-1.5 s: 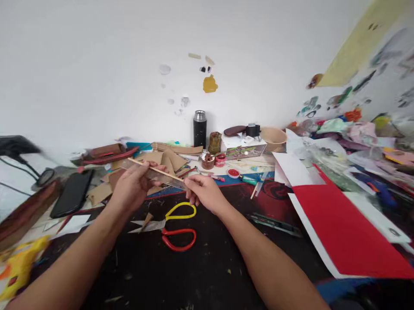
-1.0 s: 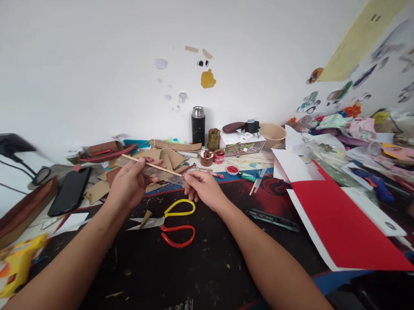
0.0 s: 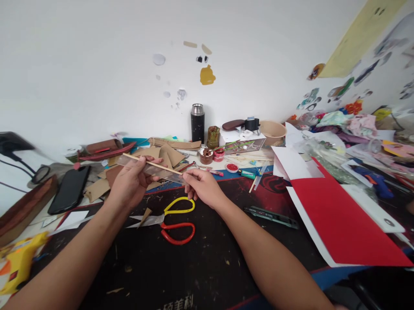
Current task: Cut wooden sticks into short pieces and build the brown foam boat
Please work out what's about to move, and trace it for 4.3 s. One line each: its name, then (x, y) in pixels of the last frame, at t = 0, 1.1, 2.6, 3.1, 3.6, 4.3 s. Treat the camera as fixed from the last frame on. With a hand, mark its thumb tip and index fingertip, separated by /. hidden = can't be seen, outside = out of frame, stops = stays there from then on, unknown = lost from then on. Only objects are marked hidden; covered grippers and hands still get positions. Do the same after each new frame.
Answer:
left hand: (148, 156)/(152, 159) (163, 169)/(161, 162) (167, 169)/(167, 166) stops

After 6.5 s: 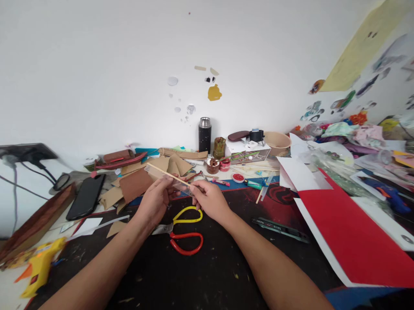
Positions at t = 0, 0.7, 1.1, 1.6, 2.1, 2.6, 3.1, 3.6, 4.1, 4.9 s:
right hand: (190, 187)/(186, 190) (191, 186)/(187, 190) (189, 186)/(190, 192) (187, 187)/(188, 193) (188, 187)/(190, 196) (186, 188)/(187, 197) (186, 192)/(183, 200) stops

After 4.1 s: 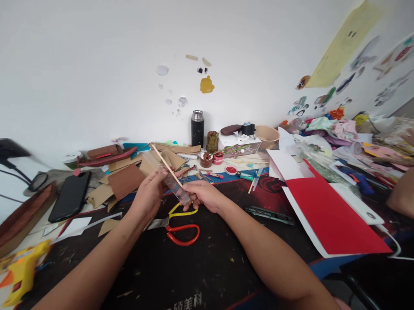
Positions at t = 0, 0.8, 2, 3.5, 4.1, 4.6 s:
thin wooden stick: (168, 167) (168, 167) (169, 167) (176, 159) (172, 159) (172, 160)
clear plastic ruler: (168, 177) (168, 178) (167, 179) (158, 171) stops
left hand: (171, 171)/(174, 170) (171, 171)/(173, 170) (171, 171)/(173, 171) (164, 164)/(163, 165) stops
right hand: (179, 186)/(177, 194) (180, 187)/(177, 194) (178, 187)/(177, 195) (189, 172)/(186, 180) stops

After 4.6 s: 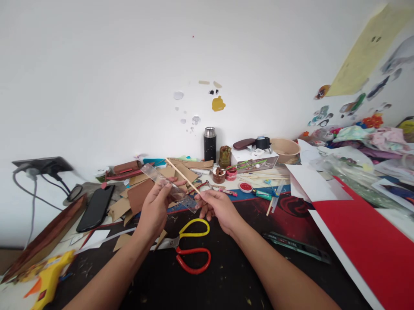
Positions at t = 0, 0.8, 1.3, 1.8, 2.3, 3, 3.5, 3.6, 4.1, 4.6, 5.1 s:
thin wooden stick: (184, 177) (184, 177) (182, 178) (176, 190) (173, 208) (174, 216) stops
clear plastic ruler: (169, 187) (173, 189) (172, 188) (139, 171) (139, 171) (129, 170) (127, 170) (131, 172) (136, 172) (137, 173) (142, 177)
scissors with red and yellow handles: (177, 244) (177, 244) (177, 244) (177, 244) (177, 244) (177, 244) (177, 244) (177, 244) (178, 261) (181, 272) (184, 260)
left hand: (175, 182)/(176, 180) (180, 184)/(177, 186) (179, 185)/(175, 187) (154, 173)/(150, 173) (146, 169)/(140, 171) (138, 168)/(132, 167) (137, 168)/(132, 167) (139, 168)/(133, 169) (143, 169)/(140, 170) (144, 170)/(141, 172) (148, 171)/(145, 172)
right hand: (198, 191)/(195, 199) (198, 191)/(196, 199) (197, 192)/(195, 199) (191, 200)/(191, 207) (194, 213)/(193, 217) (218, 205)/(216, 208) (192, 256)/(191, 235) (194, 257)/(191, 237) (194, 290)/(188, 261) (195, 283)/(191, 269) (206, 273)/(192, 262)

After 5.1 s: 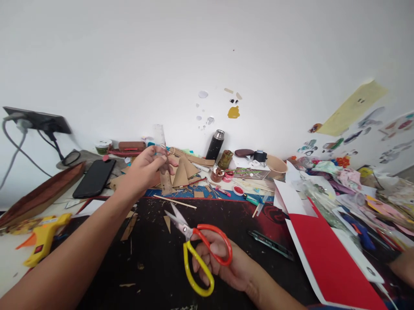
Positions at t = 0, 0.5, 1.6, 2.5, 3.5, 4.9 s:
thin wooden stick: (175, 201) (175, 201) (175, 201) (175, 201) (184, 184) (189, 173)
clear plastic ruler: (163, 159) (166, 162) (171, 166) (154, 155) (148, 156) (185, 181)
scissors with red and yellow handles: (190, 236) (199, 209) (208, 181) (184, 199) (199, 195) (198, 185)
left hand: (170, 155)/(165, 156) (174, 160)/(169, 159) (181, 167)/(175, 167) (161, 152)/(157, 153) (155, 149)/(151, 149) (194, 175)/(191, 177)
right hand: (209, 248)/(191, 241) (211, 217)/(198, 216) (206, 183)/(202, 188) (187, 209)/(187, 196) (192, 203)/(195, 191) (189, 192)/(194, 183)

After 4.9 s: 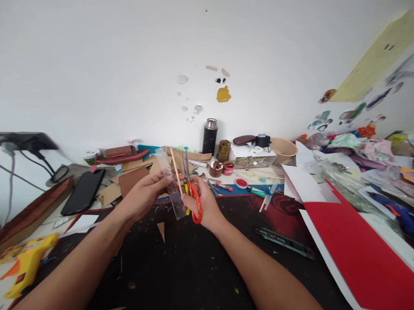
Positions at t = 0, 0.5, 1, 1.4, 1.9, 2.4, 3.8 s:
thin wooden stick: (177, 173) (177, 176) (177, 178) (177, 178) (177, 178) (177, 179) (184, 202)
clear plastic ruler: (171, 183) (171, 185) (171, 186) (171, 186) (171, 186) (172, 185) (170, 216)
scissors with red and yellow handles: (189, 185) (188, 184) (188, 184) (188, 184) (187, 185) (187, 184) (200, 175)
left hand: (178, 176)/(179, 177) (179, 178)/(180, 179) (179, 179)/(178, 181) (179, 179)/(181, 181) (181, 179)/(181, 183) (181, 179)/(182, 180) (192, 202)/(186, 206)
right hand: (178, 196)/(185, 184) (176, 197)/(185, 184) (176, 197)/(185, 185) (175, 199)/(184, 186) (175, 199)/(184, 186) (174, 198)/(182, 187) (193, 178)/(195, 178)

